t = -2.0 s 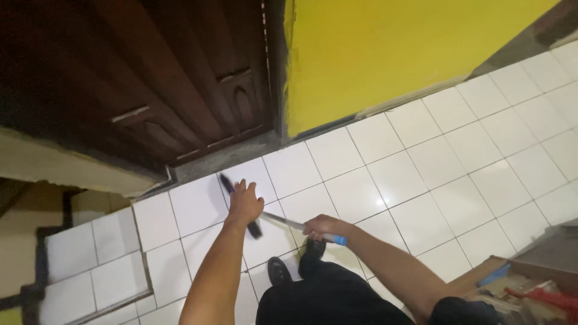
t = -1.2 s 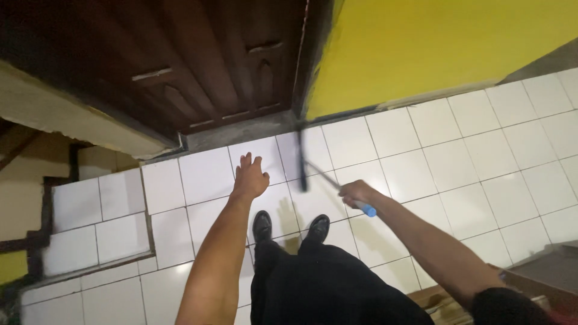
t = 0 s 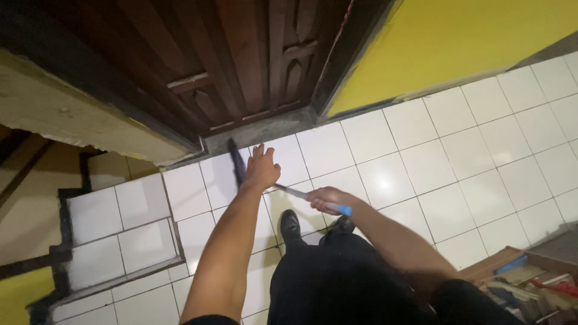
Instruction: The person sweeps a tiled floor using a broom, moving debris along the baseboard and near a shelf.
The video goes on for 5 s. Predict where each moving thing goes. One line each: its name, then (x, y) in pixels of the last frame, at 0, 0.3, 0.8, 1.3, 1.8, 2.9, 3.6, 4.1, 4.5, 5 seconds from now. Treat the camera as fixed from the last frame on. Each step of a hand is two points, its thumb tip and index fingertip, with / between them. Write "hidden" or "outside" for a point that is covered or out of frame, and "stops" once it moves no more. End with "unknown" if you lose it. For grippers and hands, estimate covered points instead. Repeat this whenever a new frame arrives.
broom with black bristles and blue-tipped handle: (282, 188) (334, 164) (313, 172) (328, 177) (309, 184) (317, 229) (378, 316) (398, 308) outside outside
left hand: (277, 166)/(271, 149) (266, 170)/(259, 152) (268, 168)/(261, 152) (253, 178)/(246, 161) (265, 180)/(262, 163) (314, 199)/(322, 181) (341, 245)/(351, 227) (353, 254)/(364, 239) (369, 269)/(381, 254) (358, 265)/(370, 250)
right hand: (309, 196)/(308, 200) (365, 189)/(363, 185) (351, 189)/(349, 189) (354, 205)/(353, 201) (334, 207)/(330, 208) (344, 268)/(338, 264) outside outside outside outside

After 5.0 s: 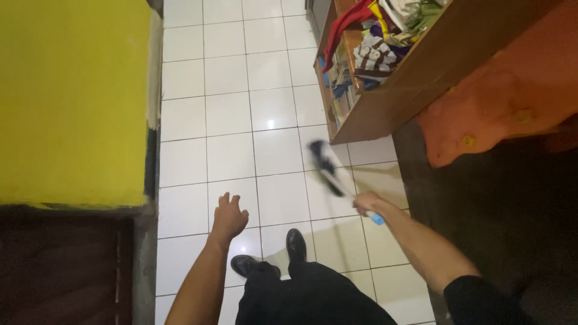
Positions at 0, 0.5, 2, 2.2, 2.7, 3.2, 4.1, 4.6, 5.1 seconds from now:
broom with black bristles and blue-tipped handle: (340, 185) (368, 199) (271, 183) (324, 200) (278, 208) (353, 215) (383, 197) (387, 193) (357, 187)
left hand: (245, 211)/(237, 195) (242, 208)/(235, 193) (210, 219)/(202, 204) (211, 218)/(205, 203) (208, 220)/(201, 204) (232, 218)/(226, 202) (294, 217)/(283, 202) (291, 230)/(278, 216) (279, 236)/(264, 224)
right hand: (350, 206)/(353, 211) (375, 219)/(376, 222) (304, 200)/(311, 205) (345, 218)/(342, 221) (294, 233)/(292, 232) (365, 236)/(370, 244) (415, 213)/(417, 220) (389, 203)/(394, 209) (388, 194)/(388, 198)

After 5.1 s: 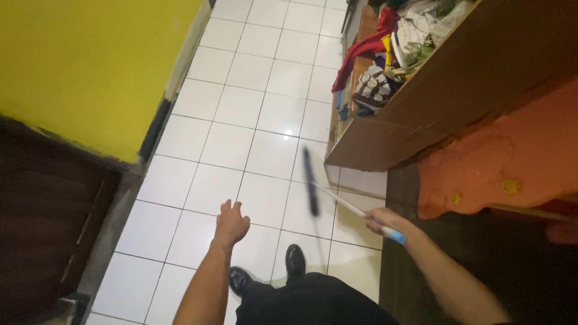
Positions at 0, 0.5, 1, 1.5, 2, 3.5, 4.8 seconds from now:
broom with black bristles and blue-tipped handle: (340, 200) (326, 194) (248, 216) (276, 162) (184, 252) (201, 185) (161, 217)
left hand: (246, 217)/(238, 203) (233, 218)/(225, 204) (205, 231)/(196, 217) (166, 242)/(156, 229) (135, 249)/(125, 236) (110, 280)/(98, 270) (112, 218)/(99, 213)
right hand: (366, 216)/(365, 220) (331, 201)/(331, 203) (284, 224)/(282, 224) (294, 189)/(291, 184) (219, 244)/(223, 248) (213, 195)/(222, 198) (191, 198)/(192, 201)

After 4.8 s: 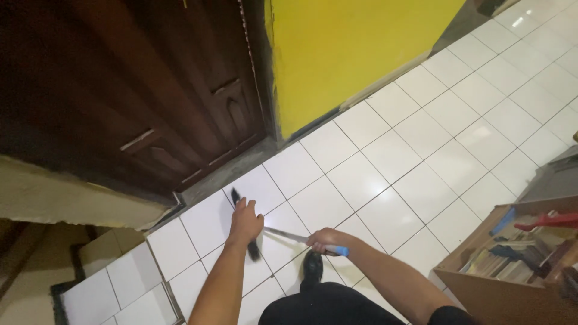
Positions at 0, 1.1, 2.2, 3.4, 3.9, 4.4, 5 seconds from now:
broom with black bristles and blue-tipped handle: (280, 233) (264, 190) (316, 155) (358, 157) (335, 168) (372, 163) (404, 184)
left hand: (261, 216)/(252, 201) (239, 174)/(235, 160) (230, 145)/(227, 133) (282, 139)/(281, 129) (302, 132)/(302, 122) (315, 137)/(316, 126) (332, 139)/(335, 128)
right hand: (314, 238)/(312, 241) (287, 204)/(288, 204) (324, 173)/(326, 174) (359, 181)/(360, 182) (356, 193)/(352, 190) (376, 188)/(376, 192) (403, 212)/(401, 210)

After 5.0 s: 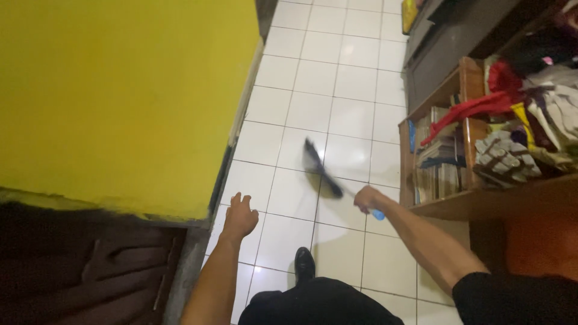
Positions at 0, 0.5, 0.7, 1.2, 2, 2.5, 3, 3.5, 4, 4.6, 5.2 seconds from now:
broom with black bristles and blue-tipped handle: (340, 185) (315, 218) (333, 214) (368, 196) (361, 178) (334, 189) (369, 221) (373, 200) (375, 205) (385, 155) (379, 148)
left hand: (254, 212)/(247, 197) (288, 199)/(285, 183) (293, 199)/(291, 183) (297, 183)/(297, 169) (296, 164)/(300, 151) (283, 161)/(287, 148) (286, 160)/(291, 147) (297, 152)/(300, 140) (322, 146)/(323, 133) (308, 152)/(306, 139) (303, 164)/(300, 151)
right hand: (358, 210)/(355, 208) (351, 238)/(346, 235) (359, 234)/(358, 236) (369, 223)/(368, 225) (367, 202)/(365, 206) (338, 203)/(337, 205) (363, 216)/(361, 216) (368, 208)/(367, 210) (376, 189)/(377, 190) (382, 174)/(383, 175) (381, 161)/(381, 163)

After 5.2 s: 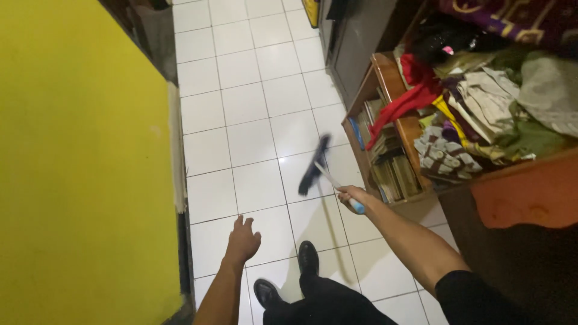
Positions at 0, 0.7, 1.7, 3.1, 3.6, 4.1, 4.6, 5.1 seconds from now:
broom with black bristles and blue-tipped handle: (327, 176) (273, 244) (222, 299) (191, 182) (217, 232) (204, 160) (234, 152) (267, 130)
left hand: (258, 233)/(249, 218) (230, 268)/(217, 258) outside (167, 297)/(149, 298) (166, 247)/(151, 245) (169, 245)/(156, 245) (178, 222)/(166, 219) (191, 203)/(179, 197)
right hand: (334, 189)/(335, 191) (312, 235)/(304, 232) (249, 280)/(247, 282) (224, 199)/(222, 199) (237, 212)/(233, 215) (229, 169)/(227, 172) (255, 154)/(261, 154) (267, 145)/(269, 150)

